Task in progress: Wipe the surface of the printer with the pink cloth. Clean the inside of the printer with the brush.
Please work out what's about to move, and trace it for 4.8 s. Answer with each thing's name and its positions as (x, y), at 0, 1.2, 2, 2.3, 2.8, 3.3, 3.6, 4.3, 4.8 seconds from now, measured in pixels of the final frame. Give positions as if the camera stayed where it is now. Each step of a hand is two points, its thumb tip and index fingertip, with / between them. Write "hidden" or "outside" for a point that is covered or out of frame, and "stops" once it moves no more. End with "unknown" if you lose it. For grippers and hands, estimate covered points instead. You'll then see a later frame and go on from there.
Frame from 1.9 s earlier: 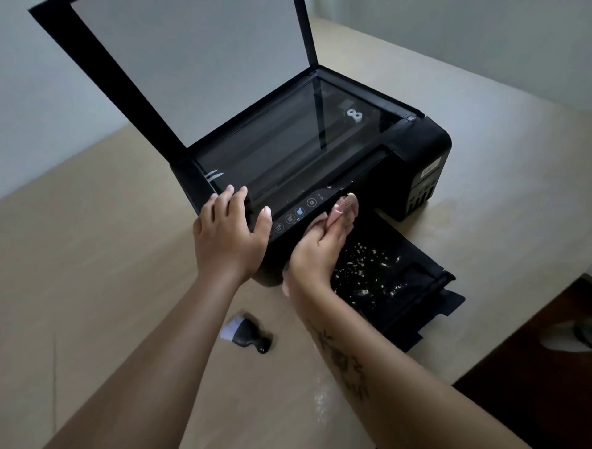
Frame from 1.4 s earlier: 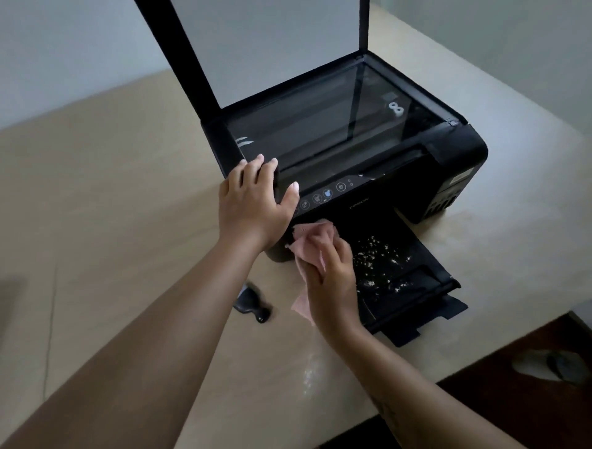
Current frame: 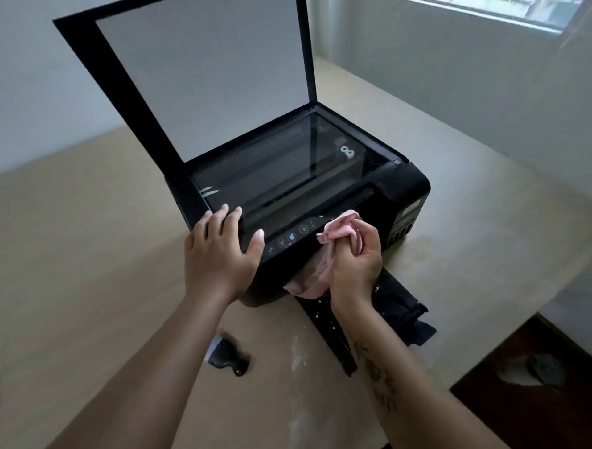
pink cloth: (324, 252) (369, 235) (365, 189) (327, 204) (345, 194) (406, 183) (410, 189) (254, 398) (212, 425)
left hand: (258, 231)/(237, 208) (264, 223)/(247, 201) (304, 241)/(256, 207) (300, 243)/(244, 211) (290, 252)/(237, 217) (303, 248)/(257, 212) (306, 247)/(261, 212) (210, 393)/(184, 367) (246, 439)/(204, 405)
right hand: (338, 235)/(344, 225) (369, 206)/(379, 200) (354, 215)/(346, 210) (317, 226)/(311, 223) (349, 218)/(333, 207) (383, 193)/(375, 185) (390, 190)/(378, 186) (209, 373)/(210, 363) (217, 370)/(216, 359)

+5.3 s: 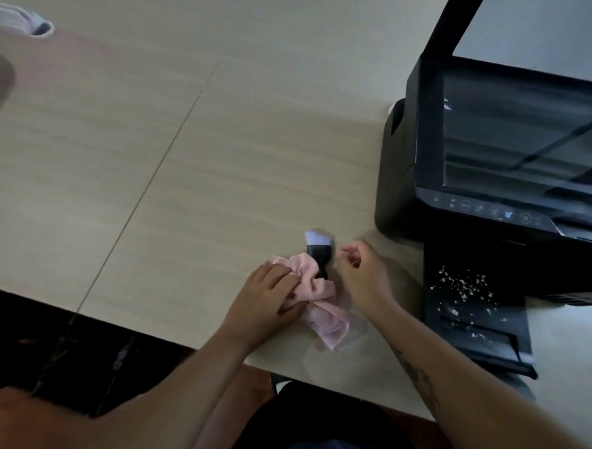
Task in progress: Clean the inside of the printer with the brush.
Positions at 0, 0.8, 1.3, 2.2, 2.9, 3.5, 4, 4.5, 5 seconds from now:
pink cloth: (313, 296) (353, 305) stops
small black-handled brush: (319, 252) (502, 264) outside outside outside outside outside outside outside
left hand: (301, 298)/(295, 279) (351, 312)/(351, 254) (516, 187)/(512, 151) (519, 191)/(516, 155) stops
right hand: (337, 253)/(338, 254) (433, 282)/(431, 272) (477, 278)/(482, 269) (463, 274)/(468, 299) (555, 312)/(552, 327) (461, 325)/(459, 335) (475, 337)/(480, 355) (507, 346)/(505, 357) (532, 355)/(536, 378)

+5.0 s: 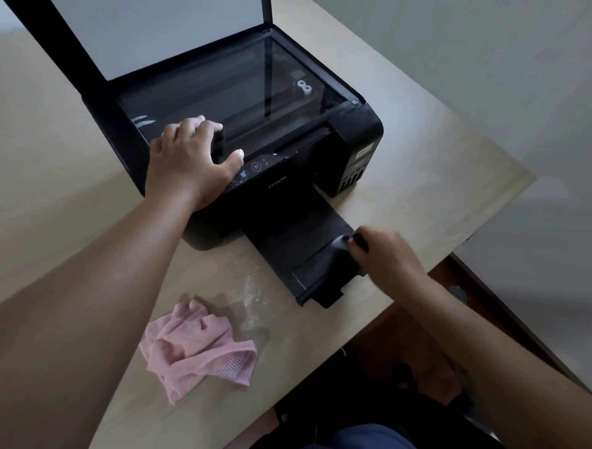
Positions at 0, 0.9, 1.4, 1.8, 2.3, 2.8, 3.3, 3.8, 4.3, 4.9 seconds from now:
small black-handled brush: (350, 242) (310, 271) (351, 231) (311, 247) (291, 231) (285, 209) (308, 193) (260, 230) (259, 242) (301, 228)
right hand: (347, 242)/(361, 253) (314, 264)/(330, 277) (348, 225)/(358, 243) (320, 239)/(329, 248) (295, 233)/(298, 233) (292, 220)/(287, 209) (316, 216)/(311, 199) (272, 245)/(263, 229) (262, 241)/(266, 245) (304, 218)/(311, 231)

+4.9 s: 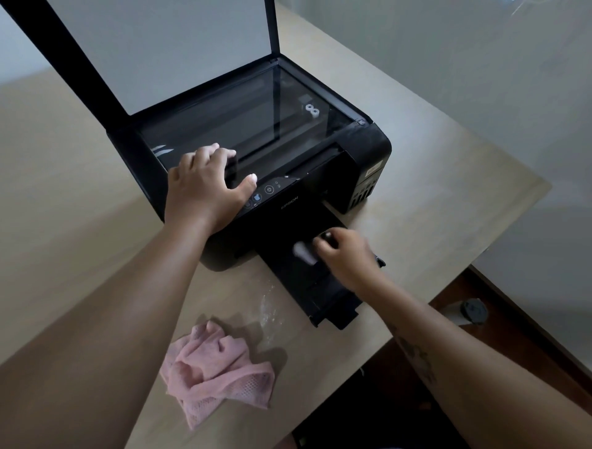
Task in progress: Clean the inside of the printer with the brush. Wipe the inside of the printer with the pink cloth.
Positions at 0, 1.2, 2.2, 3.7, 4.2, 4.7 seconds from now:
pink cloth: (216, 372) (216, 372) (216, 372) (314, 237) (300, 236) (275, 249)
small black-handled brush: (314, 247) (325, 274) (290, 246) (205, 300) stops
left hand: (253, 175)/(233, 153) (255, 177)/(233, 156) (224, 242)/(194, 211) (139, 230)/(122, 200) (232, 183)/(206, 158) (236, 173)/(205, 153)
right hand: (317, 236)/(324, 249) (332, 275)/(325, 266) (302, 250)/(285, 237) (316, 228)/(300, 212) (308, 236)/(294, 216) (287, 254)/(266, 233)

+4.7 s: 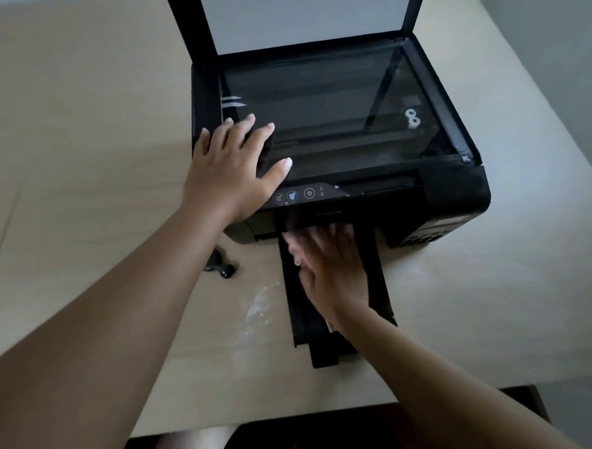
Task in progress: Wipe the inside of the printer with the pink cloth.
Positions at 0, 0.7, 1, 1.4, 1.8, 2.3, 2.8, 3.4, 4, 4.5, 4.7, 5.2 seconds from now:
pink cloth: (299, 250) (330, 270) (279, 255) (305, 246) (337, 240) (333, 239) (386, 308) (352, 285) (310, 287) (326, 284) (329, 253) (277, 249)
right hand: (306, 262)/(296, 230) (334, 300)/(322, 270) (285, 282)/(272, 261) (305, 268)/(307, 238) (329, 249)/(334, 225) (329, 248)/(331, 229) (381, 288)/(383, 272) (347, 282)/(359, 265) (303, 318)/(309, 287) (312, 302)/(317, 283) (310, 267)/(315, 243) (268, 278)/(269, 262)

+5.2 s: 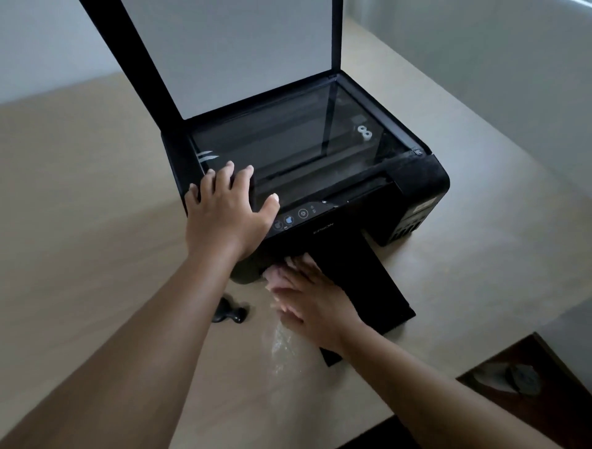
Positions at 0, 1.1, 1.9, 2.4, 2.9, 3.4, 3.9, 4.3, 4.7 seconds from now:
pink cloth: (280, 278) (331, 273) (312, 276) (306, 283) (309, 307) (326, 305) (338, 213) (326, 203) (237, 247)
left hand: (273, 194)/(248, 166) (273, 195)/(247, 167) (270, 193)/(247, 167) (271, 194)/(247, 166) (272, 194)/(248, 167) (269, 197)/(247, 169) (267, 196)/(247, 168) (233, 190)/(233, 180) (161, 262)/(161, 242)
right hand: (282, 307)/(278, 291) (334, 319)/(331, 271) (302, 291)/(316, 262) (303, 283)/(314, 271) (303, 309)/(309, 290) (322, 309)/(318, 276) (346, 227)/(335, 199) (318, 222)/(313, 199) (238, 259)/(224, 241)

